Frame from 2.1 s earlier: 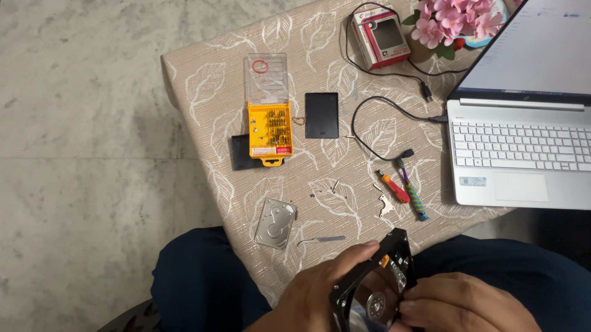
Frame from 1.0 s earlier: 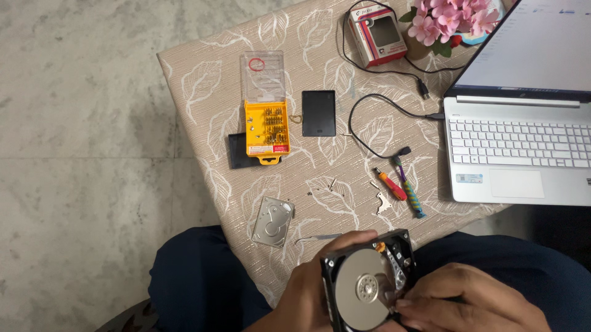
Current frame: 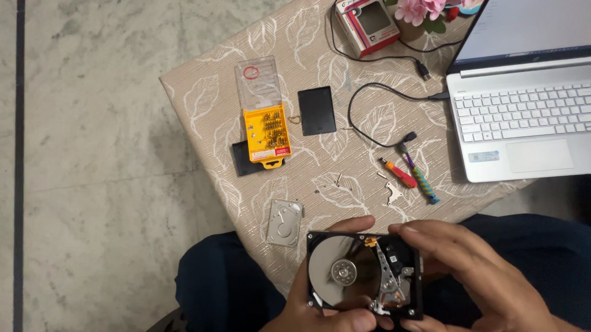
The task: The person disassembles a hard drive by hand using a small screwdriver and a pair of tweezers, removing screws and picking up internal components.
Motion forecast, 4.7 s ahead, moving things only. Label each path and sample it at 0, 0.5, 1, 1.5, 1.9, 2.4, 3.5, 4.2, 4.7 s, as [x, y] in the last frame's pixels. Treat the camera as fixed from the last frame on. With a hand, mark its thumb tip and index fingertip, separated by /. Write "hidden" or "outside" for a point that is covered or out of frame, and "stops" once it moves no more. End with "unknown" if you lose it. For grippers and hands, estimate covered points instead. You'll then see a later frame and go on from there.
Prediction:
opened hard drive: [364, 275] [364, 271] [362, 273] [362, 269] [364, 277] [367, 282] [364, 296] [363, 305] [363, 296]
left hand: [368, 311]/[364, 224] [372, 303]/[369, 231] [371, 302]/[365, 241] [378, 302]/[359, 231] [379, 307]/[360, 236] [383, 317]/[367, 241] [375, 306]/[363, 253] [372, 299]/[370, 255] [368, 289]/[366, 250]
right hand: [412, 319]/[404, 235] [410, 314]/[407, 236] [408, 315]/[405, 230] [412, 311]/[410, 254] [417, 327]/[408, 313] [416, 322]/[401, 308] [420, 318]/[419, 288] [426, 304]/[416, 285] [417, 319]/[410, 286]

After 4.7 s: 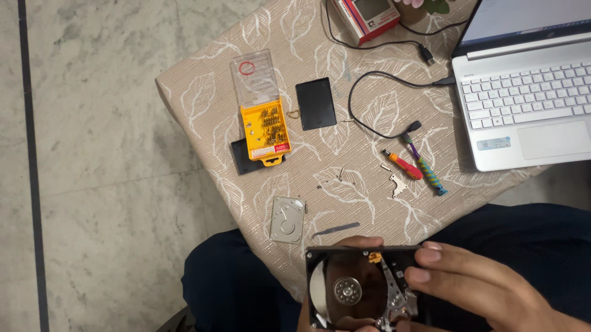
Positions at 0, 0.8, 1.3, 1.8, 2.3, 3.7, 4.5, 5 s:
opened hard drive: [366, 290] [368, 280] [352, 273] [279, 217] [342, 267] [359, 295] [352, 293] [352, 295]
left hand: [370, 284]/[370, 244] [377, 313]/[364, 238] [370, 309]/[355, 230] [300, 235]/[289, 198] [352, 303]/[352, 226] [359, 317]/[363, 249] stops
right hand: [422, 315]/[414, 281] [416, 314]/[406, 262] [449, 252]/[452, 230] [385, 195]/[376, 174] [397, 285]/[367, 260] outside/[399, 303] [405, 331]/[397, 309] outside/[394, 314]

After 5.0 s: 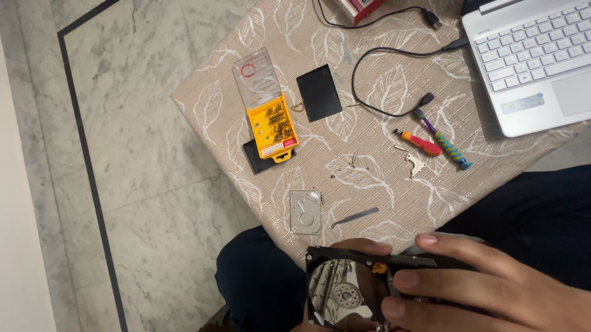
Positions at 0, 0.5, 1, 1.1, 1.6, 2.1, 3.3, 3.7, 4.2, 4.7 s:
opened hard drive: [366, 294] [368, 295] [369, 297] [369, 296] [369, 297] [367, 299] [348, 245] [356, 228] [361, 239] [370, 214]
left hand: [377, 318]/[381, 246] [379, 321]/[380, 247] [378, 320]/[378, 247] [379, 319]/[379, 246] [381, 320]/[379, 248] [375, 314]/[377, 245] [377, 286]/[365, 229] [396, 284]/[368, 198] [396, 280]/[377, 182] [415, 259]/[406, 224]
right hand: outside/[407, 318] outside/[405, 318] outside/[408, 320] outside/[409, 320] outside/[413, 318] outside/[413, 314] [414, 268]/[357, 191] [426, 270]/[365, 167] [414, 276]/[372, 183] [420, 252]/[374, 174]

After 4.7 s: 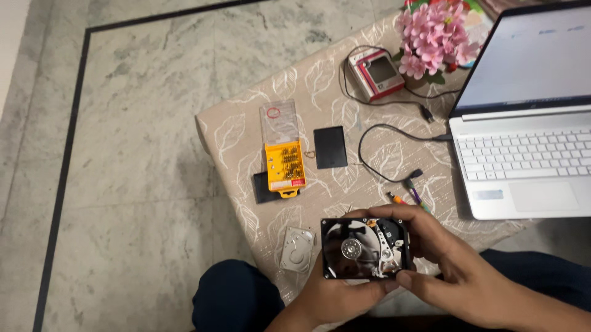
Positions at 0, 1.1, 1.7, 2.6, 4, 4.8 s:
opened hard drive: [366, 249] [364, 255] [362, 237] [362, 231] [366, 259] [369, 264]
left hand: [395, 289]/[391, 261] [389, 292]/[381, 248] [381, 265]/[365, 214] [380, 261]/[370, 215] [383, 295]/[368, 227] [390, 300]/[373, 227]
right hand: [402, 281]/[374, 218] [388, 285]/[376, 218] [380, 262]/[372, 204] [381, 256]/[374, 195] [394, 287]/[382, 224] [396, 301]/[395, 282]

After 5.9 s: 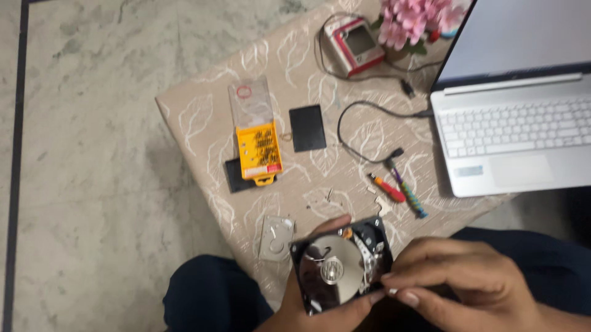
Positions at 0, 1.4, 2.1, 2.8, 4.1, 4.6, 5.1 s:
opened hard drive: [343, 265] [344, 278] [285, 200] [282, 204] [313, 230] [320, 244] [328, 257]
metal tweezers: hidden hidden [326, 248] [326, 248] hidden hidden [394, 278]
small metal drive component: [392, 291] [410, 265] [384, 212] [367, 176] hidden hidden hidden
left hand: [382, 293]/[347, 222] [347, 278]/[346, 232] [321, 225]/[313, 209] [316, 229]/[305, 205] [348, 258]/[326, 210] [349, 289]/[328, 209] [343, 309]/[346, 227]
right hand: [409, 300]/[389, 285] [417, 270]/[421, 264] [353, 229]/[345, 216] [375, 181]/[374, 173] [329, 257]/[319, 247] [421, 226]/[420, 211] [415, 282]/[414, 265]

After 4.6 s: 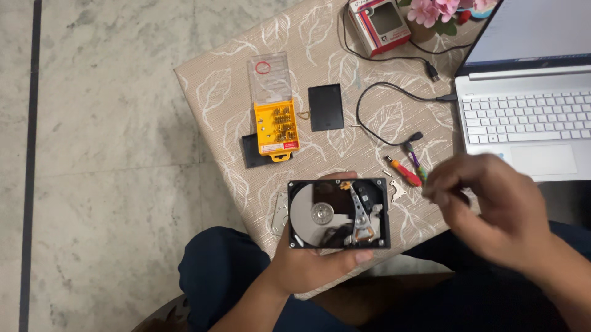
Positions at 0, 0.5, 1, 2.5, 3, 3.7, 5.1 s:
opened hard drive: [339, 214] [345, 228] [352, 228] [353, 221] [356, 227] [360, 230] [368, 239]
metal tweezers: hidden [412, 249] [403, 253] [403, 245] [399, 249] [398, 250] [403, 255]
left hand: [367, 256]/[348, 181] [359, 276]/[364, 202] [358, 274]/[368, 204] [366, 267]/[370, 192] [368, 272]/[378, 208] [369, 277]/[381, 212] [378, 291]/[376, 205]
right hand: [442, 200]/[442, 185] [433, 253]/[435, 234] [448, 281]/[421, 248] [422, 256]/[418, 241] [426, 254]/[417, 243] [420, 256]/[415, 248] [409, 259]/[426, 271]

